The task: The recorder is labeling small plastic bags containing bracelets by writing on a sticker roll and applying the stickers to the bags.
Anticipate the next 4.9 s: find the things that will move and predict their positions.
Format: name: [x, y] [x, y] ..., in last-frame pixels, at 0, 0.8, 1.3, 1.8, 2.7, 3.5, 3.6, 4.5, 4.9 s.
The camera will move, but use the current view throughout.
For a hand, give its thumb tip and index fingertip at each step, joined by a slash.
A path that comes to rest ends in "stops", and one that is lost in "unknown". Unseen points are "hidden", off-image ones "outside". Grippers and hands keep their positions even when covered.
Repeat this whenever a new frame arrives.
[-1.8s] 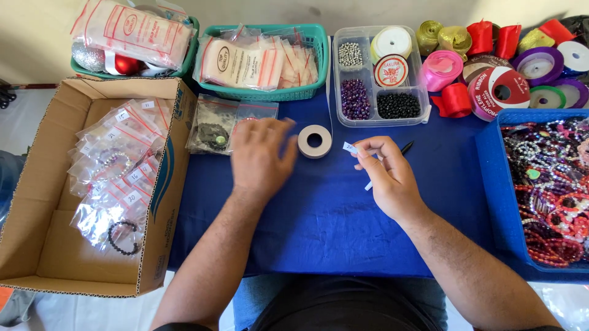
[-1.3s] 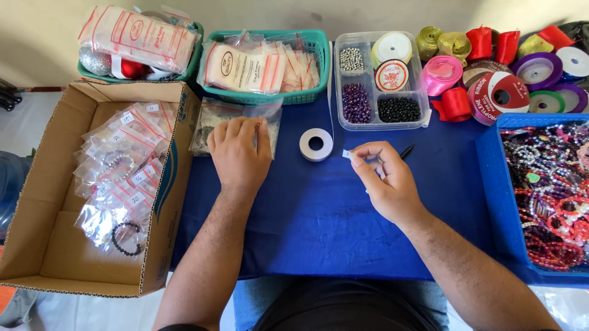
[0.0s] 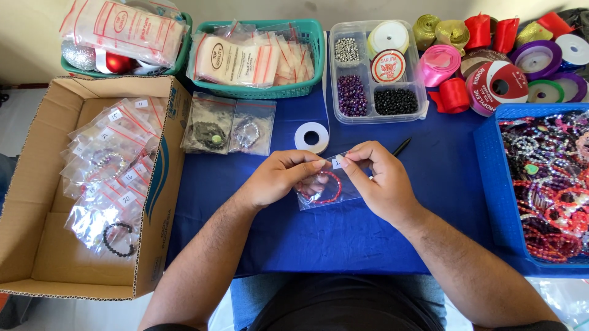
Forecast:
white sticker roll: [311, 138] [311, 138] [311, 138] [311, 138] [325, 156] [330, 164] stops
black pen with white end: [400, 148] [400, 148] [400, 148] [378, 175] [359, 158] [355, 173] stops
plastic bag with red bracelet: [326, 184] [322, 186] [129, 144] [125, 155] [117, 174] stops
small white sticker marked 22: [337, 164] [330, 166] [123, 122] [120, 132] [114, 149] stops
left hand: [316, 163]/[327, 168] [320, 171]/[322, 172] [116, 134]/[121, 131] [158, 92]/[139, 78] [319, 176]/[320, 160] [327, 177]/[331, 158] stops
right hand: [342, 165]/[350, 160] [346, 162]/[353, 154] [355, 147]/[367, 133] [372, 144]/[384, 146] [353, 167]/[349, 155] [343, 177]/[339, 157] stops

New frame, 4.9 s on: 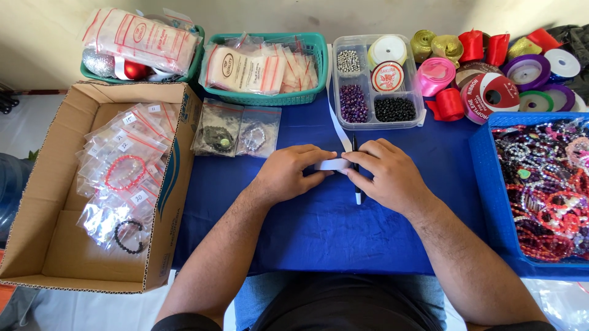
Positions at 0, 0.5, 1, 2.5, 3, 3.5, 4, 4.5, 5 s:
black pen with white end: [356, 171] [356, 171] [356, 171] [385, 191] [384, 187] [384, 181] [381, 187] [389, 184] [390, 182]
right hand: [348, 174]/[345, 157] [349, 174]/[344, 153] [351, 176]/[345, 155] [353, 178]/[352, 170] [354, 175]/[353, 168] stops

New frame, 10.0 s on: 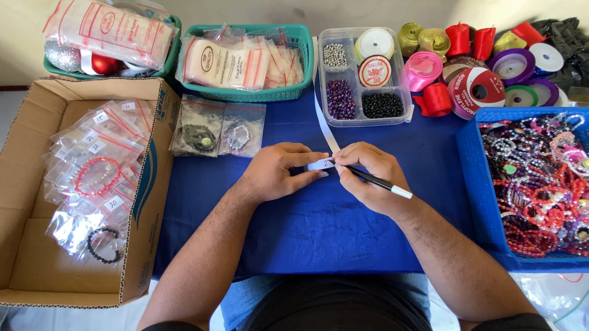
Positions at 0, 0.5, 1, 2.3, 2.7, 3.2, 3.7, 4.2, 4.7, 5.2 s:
white sticker roll: [318, 165] [319, 164] [324, 159] [318, 157] [318, 156] [317, 153] [309, 134] stops
black pen with white end: [372, 179] [376, 180] [405, 151] [401, 135] stops
plastic bag with silver bracelet: [241, 131] [241, 131] [241, 131] [241, 131] [241, 131] [241, 131] [241, 131] [241, 131] [261, 117] [318, 176]
small white sticker marked 23: [326, 163] [328, 162] [330, 156] [332, 151] [331, 150] [329, 150] [339, 138] [347, 134] [348, 139] [334, 160]
left hand: [319, 178]/[326, 156] [319, 177]/[325, 156] [320, 172]/[325, 150] [318, 168]/[324, 145] [317, 167]/[324, 145] [318, 164]/[323, 143] [312, 151]/[315, 134] [302, 145]/[296, 123] [268, 118]/[261, 122] [316, 161]/[323, 162]
right hand: [339, 168]/[343, 162] [342, 170]/[343, 164] [416, 147]/[422, 128] [326, 160]/[335, 146] [326, 157]/[336, 148] [327, 156]/[335, 153] [343, 147]/[346, 143] [355, 143]/[352, 139] [353, 149]/[352, 143] [336, 164]/[342, 160]

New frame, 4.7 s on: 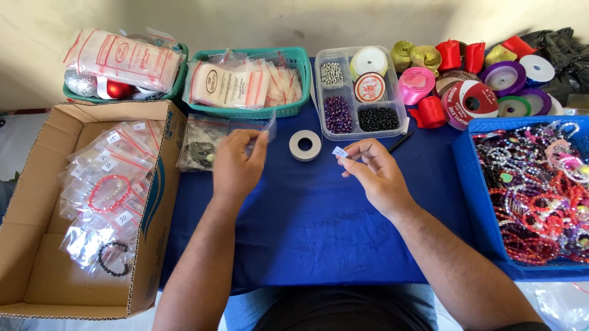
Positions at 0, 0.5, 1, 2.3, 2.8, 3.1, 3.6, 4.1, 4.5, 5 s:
white sticker roll: [305, 145] [305, 145] [305, 145] [305, 145] [305, 145] [305, 145] [308, 156] [316, 189] [320, 184] [316, 183]
black pen with white end: [399, 143] [399, 143] [399, 143] [399, 143] [383, 160] [383, 162] [355, 164] [335, 169] [342, 170] [378, 188]
plastic bag with silver bracelet: [258, 134] [313, 188] [318, 199] [244, 123] [97, 178] [94, 189] stops
small white sticker marked 23: [339, 153] [327, 173] [322, 178] hidden hidden hidden [96, 171] stops
left hand: [266, 134]/[259, 138] [312, 174]/[320, 175] [321, 190]/[330, 188] [243, 112]/[247, 113] [107, 177]/[72, 159] [197, 109]/[191, 96] [305, 169]/[304, 157] [315, 209]/[318, 184] [310, 195]/[314, 178] [310, 194]/[312, 179]
right hand: [348, 161]/[347, 155] [332, 176]/[337, 173] [326, 180]/[330, 178] [347, 161]/[353, 148] [383, 145]/[394, 144] [382, 150]/[397, 151] [347, 176]/[341, 164] [332, 199]/[326, 181] [329, 200]/[329, 173] [360, 183]/[359, 181]

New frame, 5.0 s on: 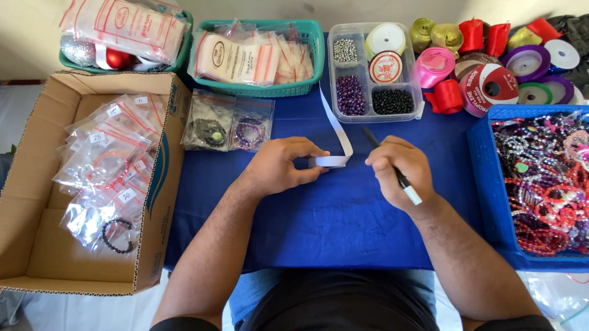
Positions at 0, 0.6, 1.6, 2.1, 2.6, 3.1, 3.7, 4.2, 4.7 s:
black pen with white end: [394, 168] [377, 184] [374, 187] [383, 179] [381, 183] stops
right hand: [374, 163]/[372, 161] [349, 175]/[349, 164] [342, 179]/[345, 174] [352, 170]/[352, 167] [349, 172]/[351, 166] stops

